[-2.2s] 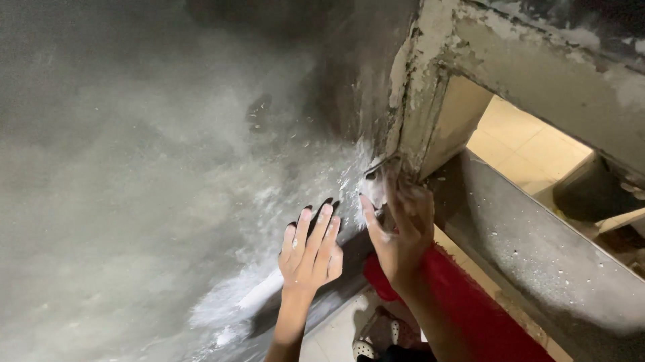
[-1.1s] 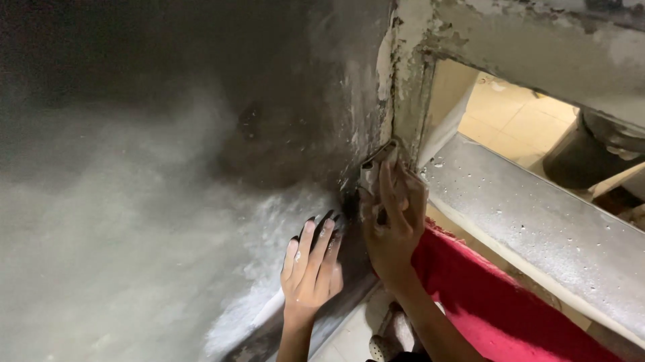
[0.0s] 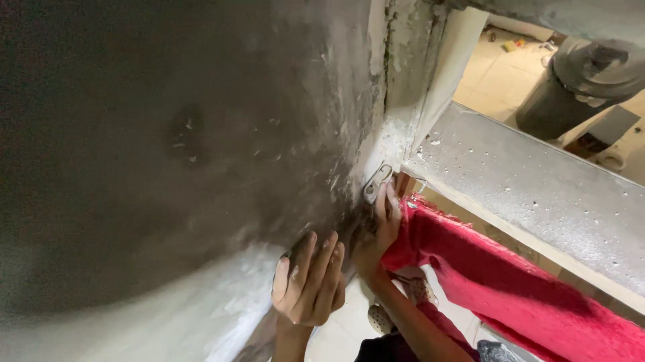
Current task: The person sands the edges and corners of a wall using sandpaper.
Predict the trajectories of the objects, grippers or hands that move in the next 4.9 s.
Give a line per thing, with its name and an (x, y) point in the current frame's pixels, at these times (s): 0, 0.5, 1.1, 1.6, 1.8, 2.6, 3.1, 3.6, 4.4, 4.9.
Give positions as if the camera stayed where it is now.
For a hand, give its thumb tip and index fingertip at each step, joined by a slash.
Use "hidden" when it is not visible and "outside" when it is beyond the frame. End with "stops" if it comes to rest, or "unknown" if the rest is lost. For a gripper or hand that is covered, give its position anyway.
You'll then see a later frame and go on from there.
folded sandpaper: (378, 184) (387, 184) (377, 198) (373, 194) (371, 191) (369, 209) (382, 185) (386, 186) (374, 203) (367, 208)
left hand: (325, 267)/(336, 244) (334, 265)/(346, 244) (341, 261)/(345, 248) (340, 264)/(341, 241) (346, 263)/(345, 236) (352, 260)/(348, 234) (354, 263)/(350, 236) (355, 264)/(351, 242) (352, 265)/(345, 240) (353, 269)/(349, 248)
right hand: (370, 217)/(387, 187) (380, 220)/(392, 192) (370, 221)/(380, 196) (372, 218)/(379, 196) (368, 226)/(380, 203) (368, 234)/(373, 211) (379, 225)/(384, 201) (379, 222)/(387, 198) (370, 227)/(373, 207) (362, 236)/(370, 218)

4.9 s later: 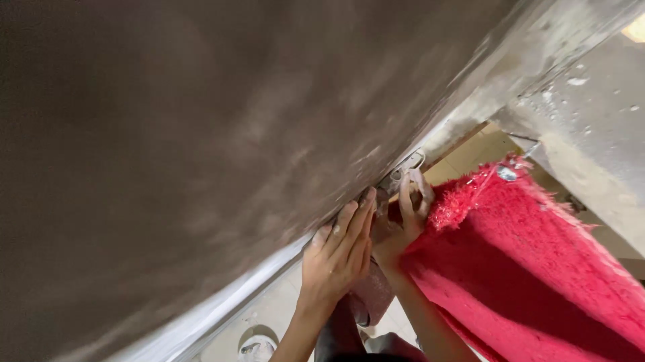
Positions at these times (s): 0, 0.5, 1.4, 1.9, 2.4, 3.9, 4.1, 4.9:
folded sandpaper: (403, 170) (388, 195) (402, 221) (390, 200) (384, 194) (391, 184) (396, 178) (403, 180)
left hand: (362, 233)/(368, 205) (341, 254)/(344, 228) (331, 264)/(342, 244) (332, 252)/(340, 232) (331, 236)/(340, 216) (330, 234)/(337, 214) (328, 236)/(336, 216) (335, 233)/(343, 214)
right hand: (381, 202)/(403, 182) (369, 215)/(386, 201) (388, 224)/(414, 217) (377, 205)/(405, 200) (373, 197)/(398, 195) (376, 191)/(396, 185) (376, 191)/(398, 186) (384, 193)/(405, 186)

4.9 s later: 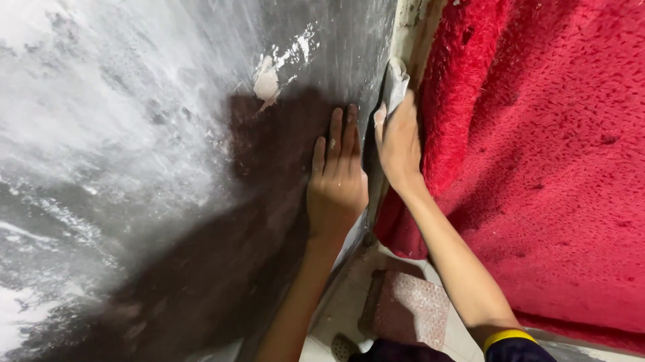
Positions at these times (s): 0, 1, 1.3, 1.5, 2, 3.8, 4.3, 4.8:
folded sandpaper: (395, 84) (388, 130) (387, 131) (387, 146) (380, 158) (377, 153) (372, 173) (388, 152)
left hand: (356, 161)/(351, 118) (358, 174)/(358, 139) (360, 176)/(359, 141) (370, 182)/(364, 149) (362, 199)/(356, 169) (367, 199)/(360, 173) (364, 201)/(353, 174) (357, 199)/(352, 171)
right hand: (384, 113)/(401, 93) (379, 143)/(386, 125) (381, 148)/(388, 135) (379, 160)/(385, 143) (406, 175)/(388, 183) (392, 165)/(373, 162) (370, 189)/(382, 167) (378, 178)/(386, 162)

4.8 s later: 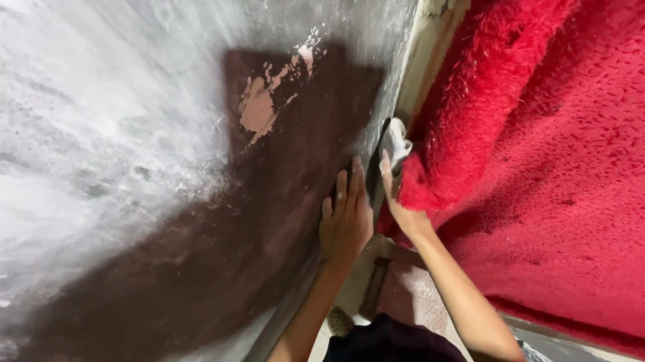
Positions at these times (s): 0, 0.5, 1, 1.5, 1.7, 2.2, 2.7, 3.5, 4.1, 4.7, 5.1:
folded sandpaper: (397, 142) (396, 147) (394, 148) (389, 142) (384, 137) (391, 142) (398, 118) (386, 128) (381, 138) stops
red fuzzy curtain: (534, 166) (534, 166) (534, 166) (536, 170) (528, 156) (531, 156) (530, 139) (530, 139) (543, 139) (559, 151) (557, 158)
left hand: (359, 199)/(355, 168) (364, 206)/(358, 173) (394, 207)/(390, 173) (469, 170)/(460, 142) (436, 177)/(431, 157) (478, 135)/(454, 115) (394, 151)/(395, 125) (392, 157)/(377, 136) (390, 154)/(378, 161) (386, 161)/(376, 159) (382, 159)/(374, 159)
right hand: (385, 172)/(394, 153) (387, 178)/(392, 171) (385, 189)/(388, 185) (390, 168)/(394, 155) (391, 175)/(389, 158) (399, 172)/(402, 150) (393, 133)/(404, 115) (390, 149)/(395, 128) (405, 166)/(403, 127) (408, 184)/(403, 138) (409, 181)/(404, 133)

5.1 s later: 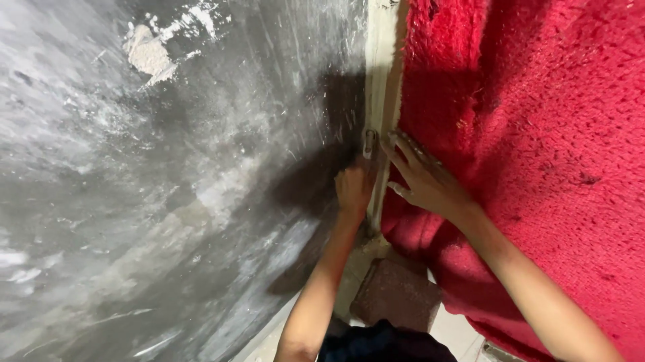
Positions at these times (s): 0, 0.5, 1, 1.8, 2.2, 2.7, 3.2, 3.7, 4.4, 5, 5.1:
folded sandpaper: (370, 145) (365, 156) (367, 152) (368, 150) (366, 149) (367, 153) (368, 153) (364, 151) (364, 153) (364, 168) (364, 159)
red fuzzy curtain: (524, 166) (513, 166) (512, 162) (517, 163) (515, 162) (528, 163) (520, 169) (521, 163) (520, 153) (513, 154) (511, 153)
right hand: (390, 186)/(384, 138) (383, 187)/(375, 144) (380, 191)/(378, 143) (397, 179)/(389, 138) (374, 193)/(386, 134) (376, 186)/(383, 153) (407, 139)/(401, 106) (380, 159)/(392, 110) stops

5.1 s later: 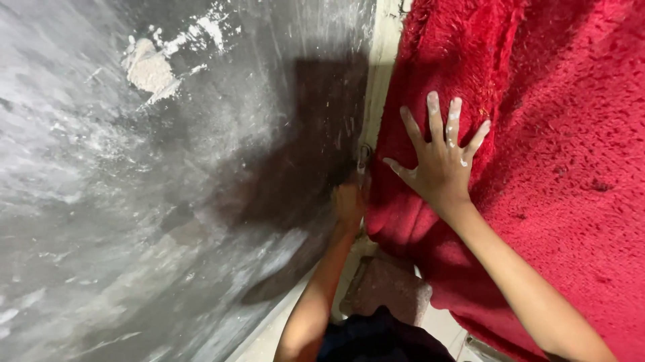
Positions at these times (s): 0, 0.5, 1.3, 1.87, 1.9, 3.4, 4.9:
folded sandpaper: (364, 159) (361, 161) (362, 168) (360, 166) (362, 166) (363, 168) (362, 183)
red fuzzy curtain: (522, 166) (519, 166) (514, 170) (513, 172) (511, 172) (498, 180) (491, 175)
left hand: (368, 175)/(355, 173) (367, 176)/(355, 173) (365, 186)/(357, 196) (362, 180)/(354, 180) (363, 181)/(354, 181) (366, 183)/(360, 188) (364, 190)/(355, 190)

